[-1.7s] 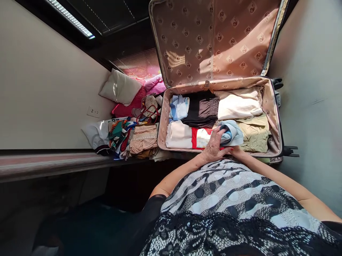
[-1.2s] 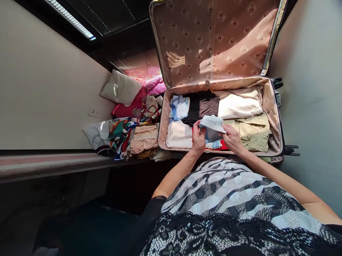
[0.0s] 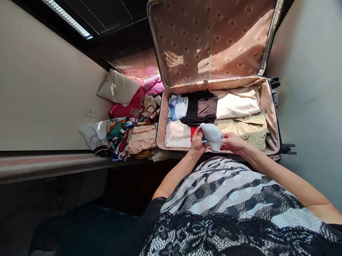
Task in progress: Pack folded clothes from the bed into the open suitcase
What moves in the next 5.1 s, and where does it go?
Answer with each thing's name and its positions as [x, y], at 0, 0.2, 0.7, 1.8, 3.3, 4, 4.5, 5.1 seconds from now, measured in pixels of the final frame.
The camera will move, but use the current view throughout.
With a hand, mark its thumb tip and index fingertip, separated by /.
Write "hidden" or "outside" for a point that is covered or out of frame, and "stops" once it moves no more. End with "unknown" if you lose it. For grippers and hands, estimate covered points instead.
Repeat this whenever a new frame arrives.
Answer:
light blue underwear: [212, 137] [210, 133] [215, 142] [222, 143] [215, 130] [210, 124] [208, 136] [206, 135]
right hand: [215, 144]/[218, 142] [213, 144]/[216, 141] [222, 129]/[217, 129] [230, 121]/[224, 118] [215, 122]/[218, 124] [219, 126]/[218, 117] [218, 138]/[211, 132] [213, 144]/[207, 139]

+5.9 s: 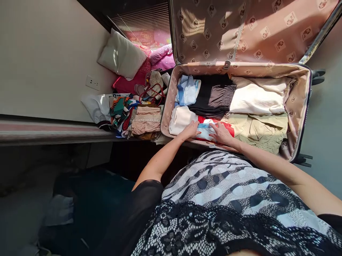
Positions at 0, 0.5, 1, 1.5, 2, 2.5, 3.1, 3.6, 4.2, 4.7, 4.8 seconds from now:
light blue underwear: [206, 130] [209, 119] [214, 123] [215, 120] stops
peach ruffled garment: [146, 119] [146, 119] [146, 119] [146, 119] [147, 120] [149, 118] [143, 115] [140, 122] [181, 123] [189, 117] [186, 120]
left hand: [198, 133]/[199, 126] [201, 121]/[203, 114] [214, 129]/[216, 117] [215, 126]/[217, 116] [148, 132]/[149, 125] [139, 130]/[145, 125] [138, 126]/[142, 120] [143, 126]/[146, 117] [173, 130]/[180, 127] unknown
right hand: [210, 135]/[208, 127] [217, 122]/[212, 114] [216, 128]/[216, 118] [217, 126]/[219, 116] [171, 130]/[168, 124] [154, 131]/[154, 123] [150, 115]/[148, 111] [126, 113]/[128, 111] [191, 133]/[191, 132] [193, 134]/[189, 122] [194, 134]/[190, 122]

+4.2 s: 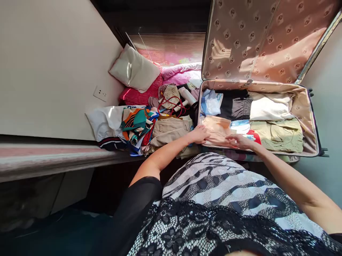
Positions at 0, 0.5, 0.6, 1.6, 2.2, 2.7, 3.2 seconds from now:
beige folded garment: [171, 130] [171, 130] [171, 130] [174, 127] [186, 121] [212, 121] [204, 107]
right hand: [229, 139]/[225, 139] [217, 143]/[211, 131] [218, 142]/[212, 131] [206, 135]/[204, 130] [211, 138]/[201, 118] [224, 129]/[221, 123] [213, 120]/[217, 111]

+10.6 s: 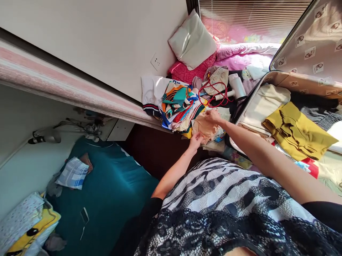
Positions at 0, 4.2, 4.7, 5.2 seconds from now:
mustard yellow garment: [297, 132] [306, 134] [307, 159] [303, 165]
pale peach folded garment: [206, 126] [250, 138] stops
left hand: [204, 135]/[202, 132] [283, 121]/[277, 111] [281, 152]/[279, 140] [275, 157]/[281, 141]

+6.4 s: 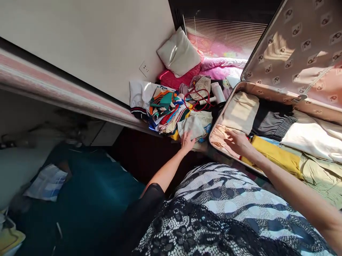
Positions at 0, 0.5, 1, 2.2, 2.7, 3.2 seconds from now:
pale gray-green folded garment: [193, 126] [189, 127] [191, 121] [303, 136] [296, 127] [287, 120]
left hand: [195, 139]/[195, 133] [193, 151]/[195, 146] [191, 144]/[194, 142] [286, 140]/[280, 139] [279, 123]/[279, 126] [260, 119]/[256, 112]
right hand: [224, 139]/[222, 135] [189, 128]/[192, 129] [191, 128]/[192, 125] [280, 120]/[279, 130] unknown

